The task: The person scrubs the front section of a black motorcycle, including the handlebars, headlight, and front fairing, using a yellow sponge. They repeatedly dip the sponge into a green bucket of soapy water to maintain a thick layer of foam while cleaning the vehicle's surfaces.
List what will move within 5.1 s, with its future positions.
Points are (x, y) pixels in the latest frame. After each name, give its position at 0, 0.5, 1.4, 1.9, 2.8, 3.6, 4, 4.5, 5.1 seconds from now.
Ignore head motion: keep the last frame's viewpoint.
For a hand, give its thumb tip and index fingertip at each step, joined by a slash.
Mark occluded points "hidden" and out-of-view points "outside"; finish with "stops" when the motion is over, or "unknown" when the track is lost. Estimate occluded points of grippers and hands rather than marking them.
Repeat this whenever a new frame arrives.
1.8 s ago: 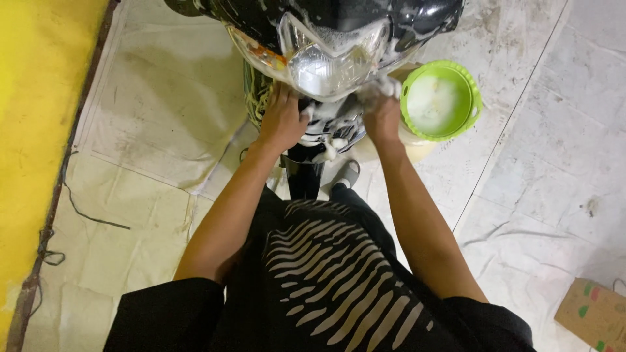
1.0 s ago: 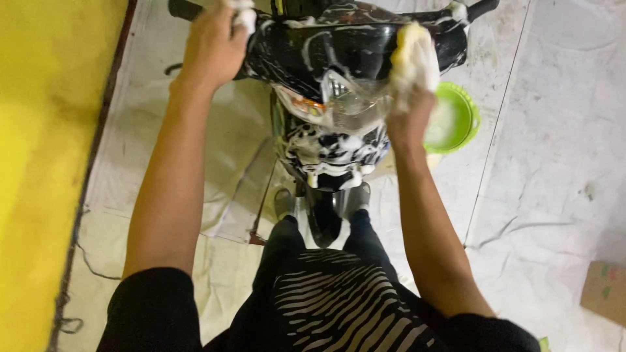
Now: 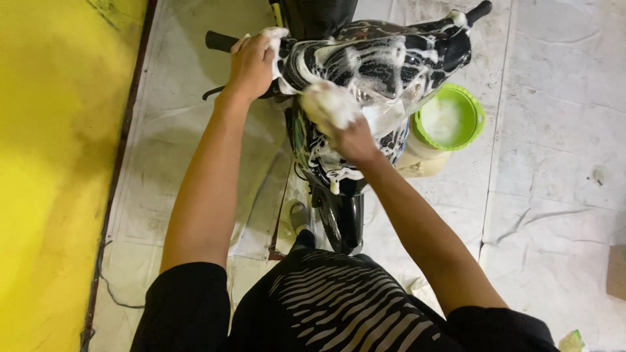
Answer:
yellow sponge: (328, 105) (436, 108) (453, 103) (450, 115) (411, 122) (260, 93) (448, 47) (269, 69) (326, 54)
left hand: (269, 48)/(282, 32) (258, 57)/(271, 35) (282, 111)/(237, 71) (290, 120)/(238, 82) (335, 123)/(316, 100) (248, 109)/(241, 90) (248, 116)/(239, 92) (251, 116)/(242, 94) (260, 125)/(246, 93)
right hand: (327, 119)/(320, 94) (458, 115)/(453, 94) (461, 101)/(457, 88) (466, 112)/(452, 94) (439, 120)/(428, 116) (291, 127)/(282, 104) (419, 78)/(420, 81) (263, 113)/(262, 81) (346, 67)/(341, 51)

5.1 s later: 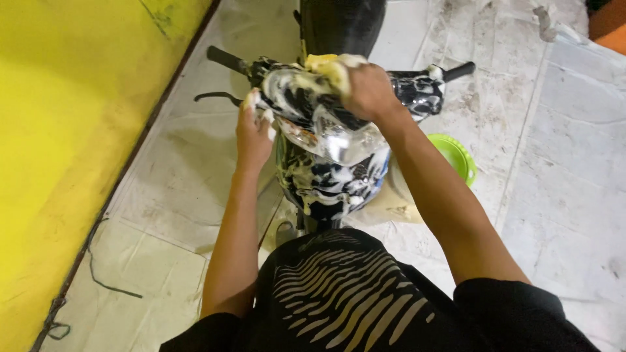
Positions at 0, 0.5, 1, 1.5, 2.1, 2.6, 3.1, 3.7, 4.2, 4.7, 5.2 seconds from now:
yellow sponge: (332, 71) (397, 87) (386, 146) (368, 172) (406, 183) (413, 179) (441, 171) (452, 157) (457, 154) (303, 85) (322, 158)
left hand: (265, 119)/(258, 90) (262, 110)/(247, 92) (282, 144)/(262, 135) (344, 186)/(345, 176) (390, 224)/(391, 218) (390, 225)/(391, 218) (389, 213)/(387, 208) (375, 198)/(372, 185) (308, 175)/(298, 169) (255, 146)/(262, 143) (253, 146)/(266, 140)
right hand: (347, 84)/(346, 71) (389, 120)/(388, 115) (369, 153)/(391, 139) (375, 193)/(381, 183) (399, 193)/(402, 191) (411, 187)/(413, 185) (445, 168)/(443, 164) (459, 152)/(462, 152) (484, 144)/(466, 141) (284, 121)/(299, 100) (325, 183)/(321, 178)

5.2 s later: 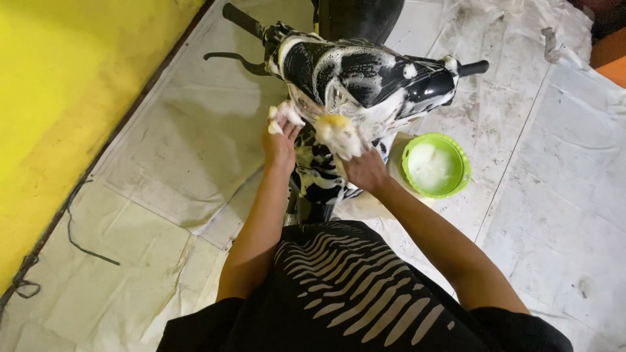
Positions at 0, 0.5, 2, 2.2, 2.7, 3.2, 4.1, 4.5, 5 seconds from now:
yellow sponge: (337, 132) (288, 99) (364, 149) (378, 145) (421, 113) (414, 115) (428, 65) (396, 117) (306, 52)
left hand: (268, 112)/(280, 109) (255, 118)/(262, 110) (299, 129)/(303, 129) (294, 127)/(294, 128) (304, 125)/(302, 131) (303, 124)/(301, 127) (288, 131)/(296, 126) (287, 128)/(292, 123) (289, 128)/(303, 131)
right hand: (338, 157)/(334, 152) (292, 119)/(291, 115) (370, 147)/(380, 139) (390, 143)/(396, 139) (404, 126)/(414, 116) (410, 115)/(424, 109) (421, 70)/(428, 67) (384, 130)/(397, 122) (304, 64)/(307, 44)

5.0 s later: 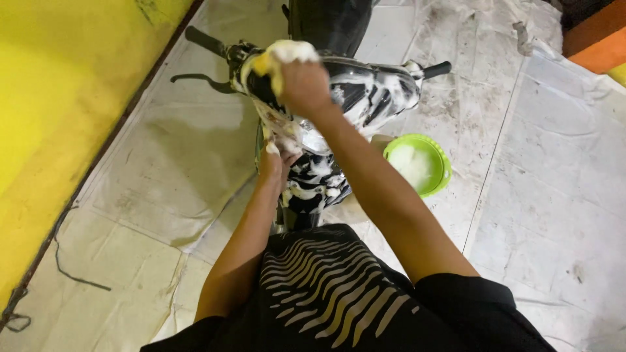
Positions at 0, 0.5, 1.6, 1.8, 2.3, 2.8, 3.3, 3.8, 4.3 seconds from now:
yellow sponge: (279, 62) (276, 62) (317, 120) (338, 129) (351, 176) (411, 178) (397, 182) (437, 162) (378, 161)
left hand: (270, 137)/(284, 138) (251, 139)/(271, 133) (275, 131)/(285, 133) (277, 135)/(282, 136) (301, 144)/(304, 151) (348, 187)/(354, 189) (347, 220)/(350, 213) (338, 195)/(344, 197) (276, 165)/(283, 161)
right hand: (278, 73)/(280, 53) (273, 91)/(275, 80) (319, 154)/(314, 134) (337, 157)/(334, 138) (349, 183)/(356, 177) (403, 177)/(409, 173) (397, 188)/(400, 186) (434, 156)/(433, 155) (397, 156)/(393, 142)

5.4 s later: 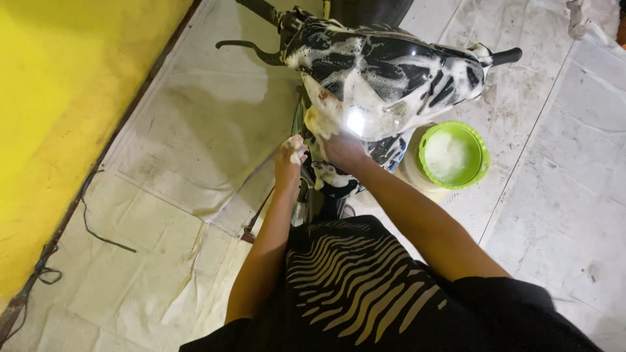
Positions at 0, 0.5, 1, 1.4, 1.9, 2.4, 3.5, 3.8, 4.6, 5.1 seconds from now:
yellow sponge: (320, 122) (298, 127) (319, 102) (356, 134) (362, 142) (316, 108) (349, 151) (350, 150) (389, 138) (410, 138)
left hand: (292, 139)/(298, 136) (287, 158)/(290, 153) (280, 157)/(287, 153) (312, 145)/(316, 142) (312, 143)/(316, 138) (307, 134)/(306, 129) (319, 147)/(315, 145) (324, 148)/(315, 142) (356, 152)/(353, 123) (354, 155)/(350, 129)
right hand: (330, 143)/(329, 139) (299, 144)/(304, 150) (314, 102)/(323, 108) (362, 146)/(362, 148) (350, 151)/(350, 145) (318, 109)/(319, 108) (338, 173)/(333, 150) (338, 177)/(343, 167) (377, 140)/(378, 137) (400, 143)/(413, 134)

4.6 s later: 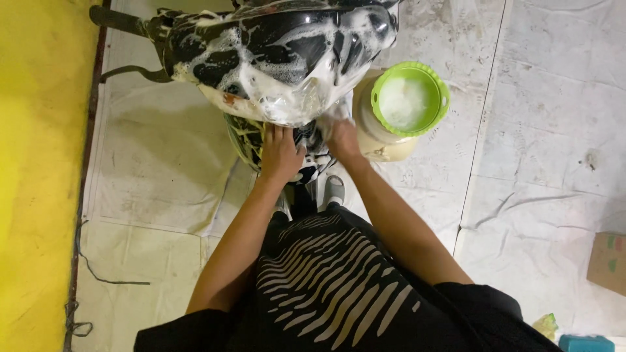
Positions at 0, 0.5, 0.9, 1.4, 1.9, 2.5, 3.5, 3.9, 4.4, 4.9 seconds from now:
yellow sponge: (335, 117) (356, 112) (339, 121) (316, 133) (309, 135) (296, 141) (296, 139) (283, 127) (308, 144) (300, 148)
left hand: (302, 146)/(288, 116) (300, 150)/(288, 123) (300, 149)/(288, 120) (298, 145)/(287, 117) (301, 150)/(289, 118) (261, 150)/(259, 146) (274, 155)/(272, 148) (265, 157)/(264, 150) (278, 150)/(278, 145) (276, 151)/(276, 146)
right hand: (322, 124)/(324, 119) (346, 121)/(359, 106) (336, 95)/(338, 86) (314, 136)/(313, 129) (313, 156)/(316, 141) (298, 165)/(296, 147) (289, 147)/(293, 141) (282, 137)/(276, 128) (305, 163)/(303, 156) (300, 174)/(305, 160)

